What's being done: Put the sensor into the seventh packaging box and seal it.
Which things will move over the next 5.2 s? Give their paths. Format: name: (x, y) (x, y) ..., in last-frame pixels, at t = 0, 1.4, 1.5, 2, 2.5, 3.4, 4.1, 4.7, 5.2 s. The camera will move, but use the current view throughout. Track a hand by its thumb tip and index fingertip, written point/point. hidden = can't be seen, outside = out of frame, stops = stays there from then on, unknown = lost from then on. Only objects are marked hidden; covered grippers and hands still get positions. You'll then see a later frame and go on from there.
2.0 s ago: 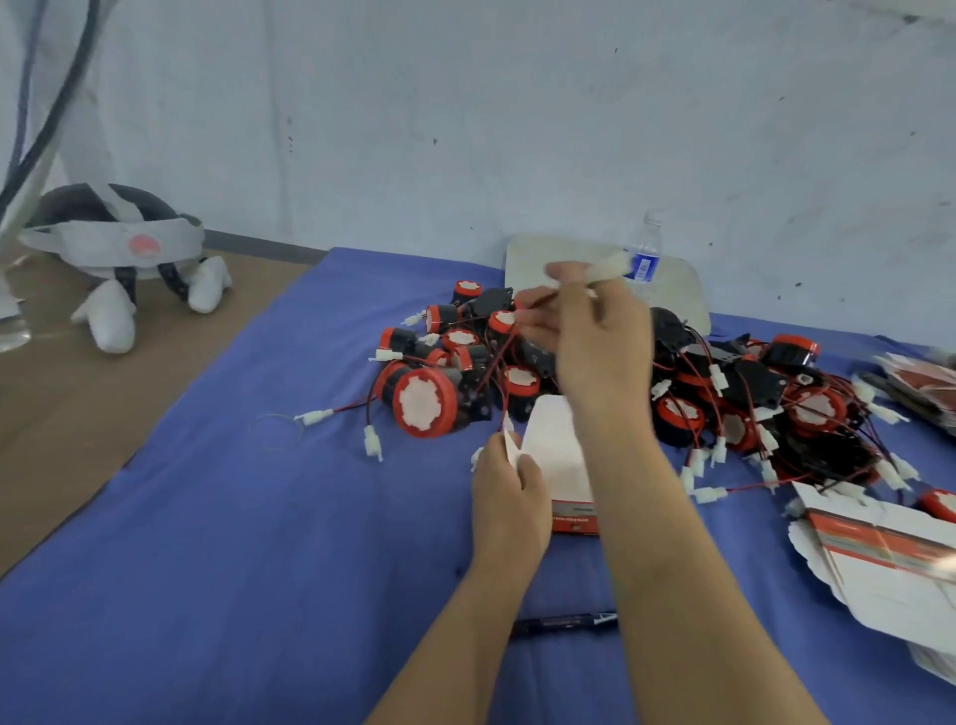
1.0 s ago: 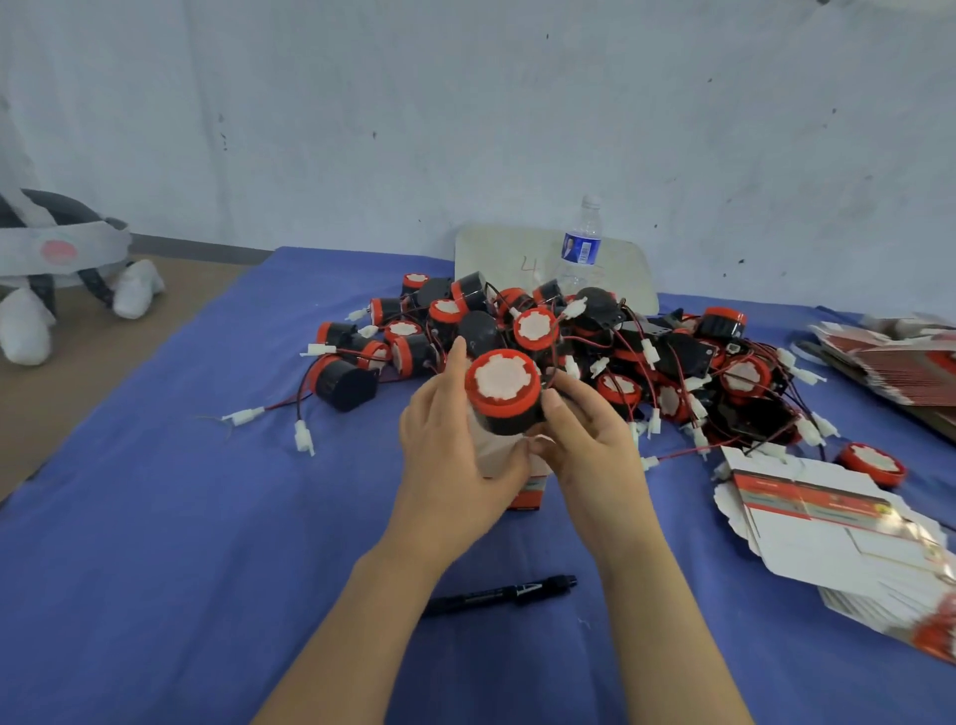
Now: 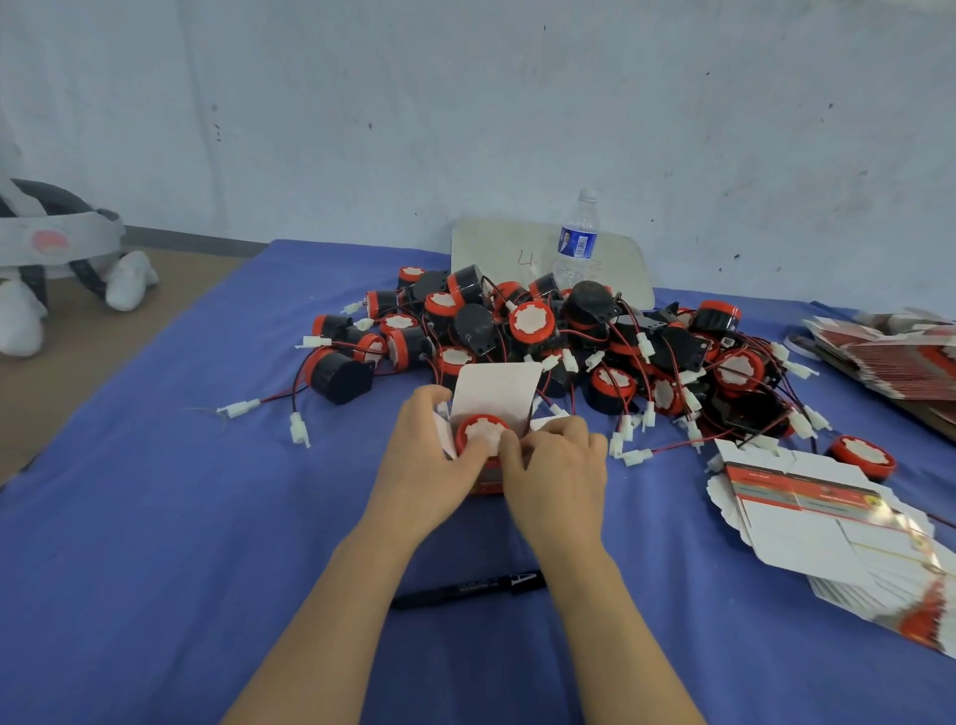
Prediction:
left hand: (486, 427)/(459, 387) (473, 436)/(475, 418) stops
right hand: (506, 423)/(514, 452) (520, 423)/(505, 449) (518, 432)/(494, 437) (552, 432)/(527, 410) (537, 433)/(517, 439) (514, 445)/(517, 445) (521, 434)/(507, 435) (517, 427)/(509, 429) (536, 446)/(523, 449)

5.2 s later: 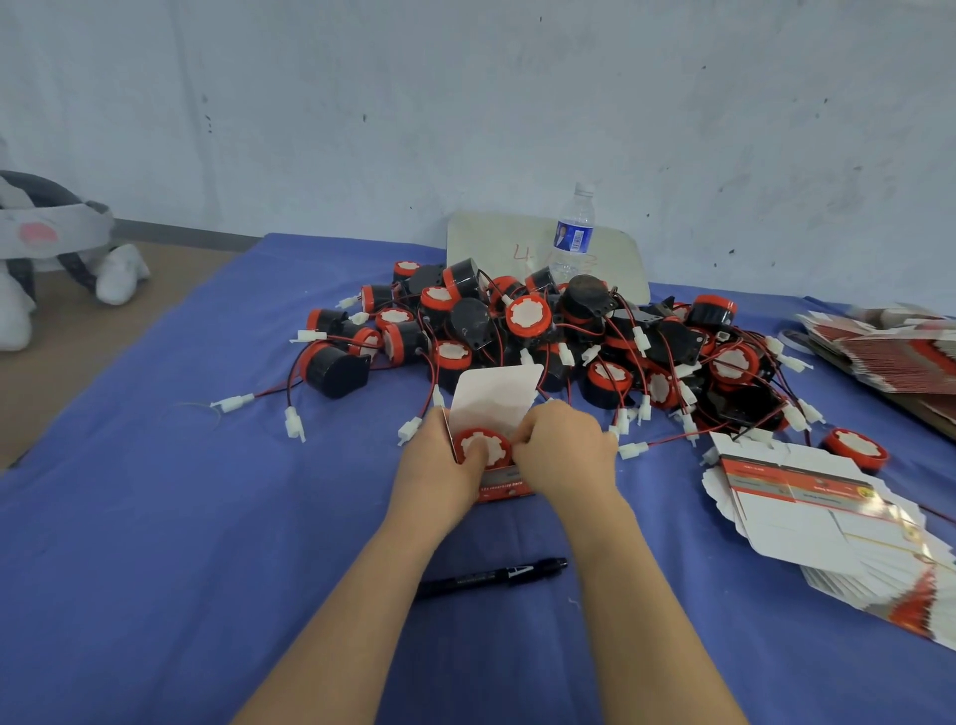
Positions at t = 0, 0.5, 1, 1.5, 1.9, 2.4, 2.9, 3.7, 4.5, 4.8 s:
red and white packaging box: (496, 471) (498, 470) (498, 468) (490, 386) (499, 411) (522, 460) (521, 465) (525, 423) (527, 450) (511, 463)
left hand: (476, 430)/(470, 415) (473, 426)/(465, 413) (474, 426)/(462, 411) (526, 419)/(540, 414) (530, 451)/(519, 437) (512, 433)/(515, 427) (509, 437)/(528, 436) (563, 465)/(550, 459) (525, 449)/(510, 453) (464, 394)/(447, 369)
right hand: (533, 440)/(519, 444) (525, 426)/(540, 405) (533, 391)/(534, 381) (527, 400)/(523, 406) (566, 391)/(555, 391) (536, 405)/(528, 401) (537, 418)/(535, 426) (561, 429)/(549, 442) (526, 440)/(544, 396) (527, 437)/(524, 393)

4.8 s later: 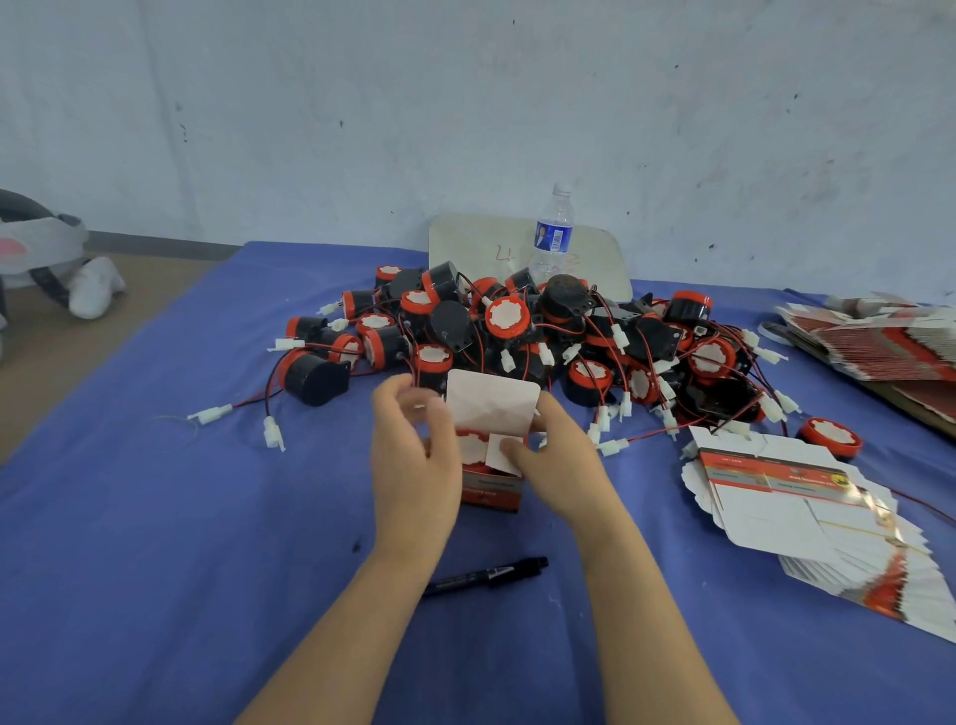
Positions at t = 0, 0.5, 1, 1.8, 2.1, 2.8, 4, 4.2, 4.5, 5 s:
left hand: (440, 397)/(422, 373) (451, 440)/(429, 364) (474, 442)/(474, 408) (463, 420)/(477, 420) (481, 452)/(488, 431) (474, 442)/(486, 428) (484, 463)/(475, 417) (473, 461)/(475, 418) (468, 463)/(475, 420) (460, 432)/(474, 418)
right hand: (507, 438)/(503, 395) (506, 436)/(489, 410) (490, 436)/(487, 405) (503, 419)/(480, 418) (491, 480)/(480, 425) (491, 460)/(475, 428) (501, 467)/(489, 427) (489, 470)/(483, 433) (508, 445)/(486, 436) (503, 453)/(489, 431)

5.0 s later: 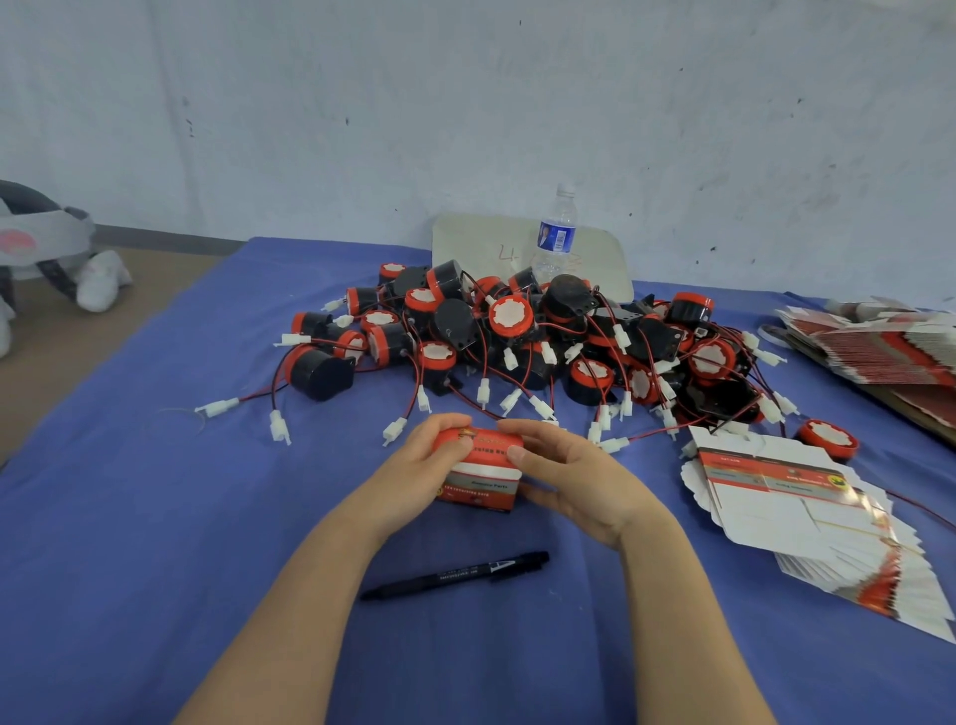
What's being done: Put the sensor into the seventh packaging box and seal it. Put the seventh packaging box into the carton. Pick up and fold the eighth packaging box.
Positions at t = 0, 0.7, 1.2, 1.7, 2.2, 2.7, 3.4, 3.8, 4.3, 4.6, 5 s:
red and white packaging box: (480, 468) (472, 465) (471, 465) (474, 452) (832, 417) hidden hidden hidden hidden hidden hidden
red and white packaging box blank: (783, 492) (783, 492) (783, 492) (783, 492) (783, 492) (783, 492) (757, 484) (750, 496) (757, 490) (756, 474) (712, 458)
left hand: (464, 427)/(478, 414) (448, 446)/(456, 399) (442, 432)/(451, 408) (446, 415)/(443, 391) (803, 368)/(804, 339) unknown
right hand: (507, 449)/(492, 427) (493, 463)/(490, 430) (483, 447)/(491, 424) (490, 424)/(510, 403) (844, 405)/(873, 383) unknown

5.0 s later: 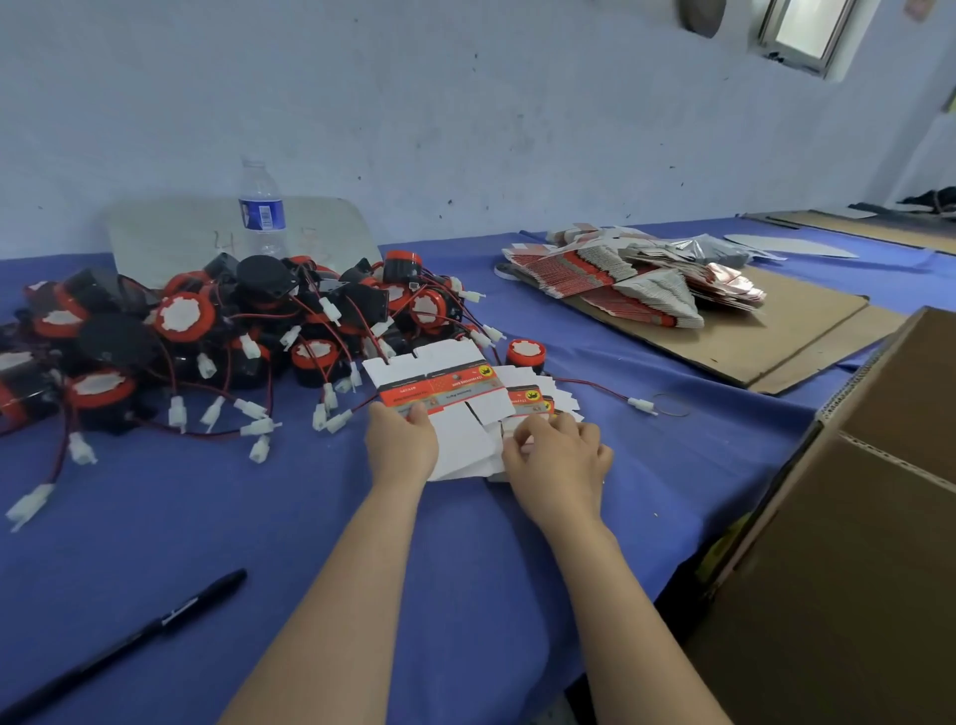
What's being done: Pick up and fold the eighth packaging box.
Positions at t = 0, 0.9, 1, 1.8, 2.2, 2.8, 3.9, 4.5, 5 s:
red and white packaging box blank: (439, 401) (441, 404) (434, 401) (184, 385) (274, 384) (62, 413) (88, 448) (87, 460) (134, 467)
flat red and white box blank: (526, 410) (529, 410) (525, 408) (385, 401) (453, 414) stops
left hand: (411, 402)/(399, 404) (424, 414)/(407, 404) (420, 406)/(398, 402) (146, 381)/(142, 372) (214, 396)/(201, 379) (47, 443)/(37, 412) outside (21, 481)/outside (33, 473)/(60, 391)
right hand: (518, 430)/(519, 436) (521, 442)/(522, 434) (526, 434)/(522, 425) (427, 380)/(453, 372) (323, 362)/(339, 340) (49, 466)/(83, 374) (82, 475)/(92, 422) (98, 424)/(57, 392) (107, 474)/(123, 417)

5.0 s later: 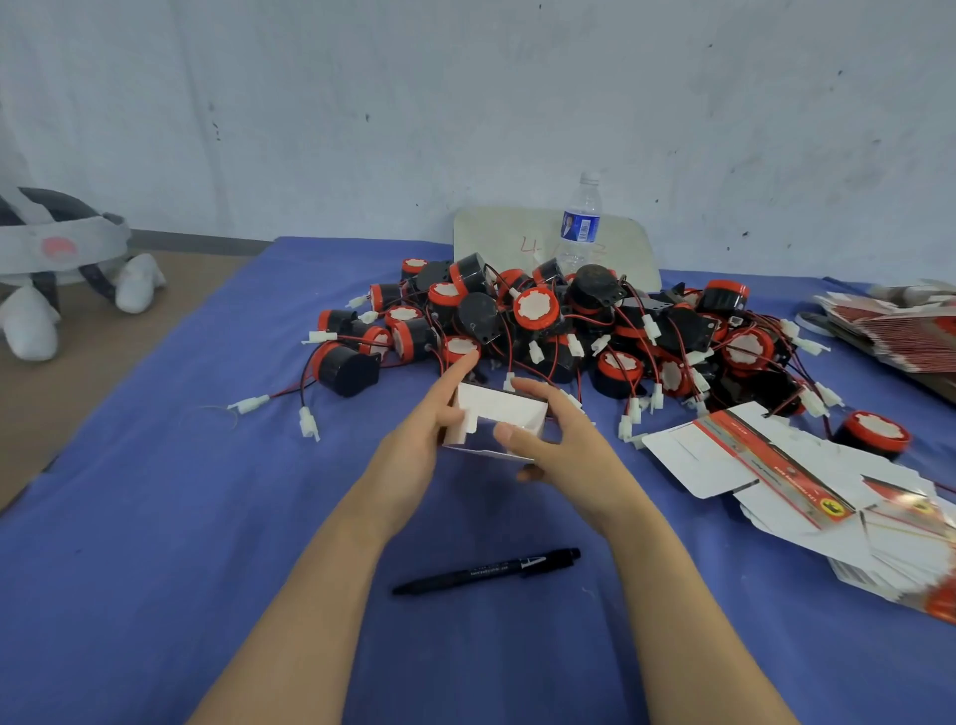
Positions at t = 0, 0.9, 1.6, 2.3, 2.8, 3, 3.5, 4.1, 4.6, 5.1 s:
red and white packaging box blank: (494, 422) (476, 426) (493, 429) (469, 406) (481, 415) (494, 419) (493, 416) (492, 422) (489, 417) (476, 388)
left hand: (464, 406)/(481, 349) (469, 414)/(459, 361) (473, 424)/(474, 382) (450, 412)/(450, 372) (459, 410)/(463, 360) (473, 418)/(473, 354) (500, 409)/(476, 366) (475, 424)/(474, 373) (474, 411)/(469, 369) (428, 366)/(478, 370)
right hand: (497, 423)/(507, 380) (500, 436)/(500, 383) (508, 438)/(507, 392) (481, 431)/(499, 360) (499, 421)/(507, 386) (506, 422)/(512, 383) (515, 424)/(513, 384) (498, 416)/(514, 379) (500, 410)/(513, 372) (515, 384)/(508, 361)

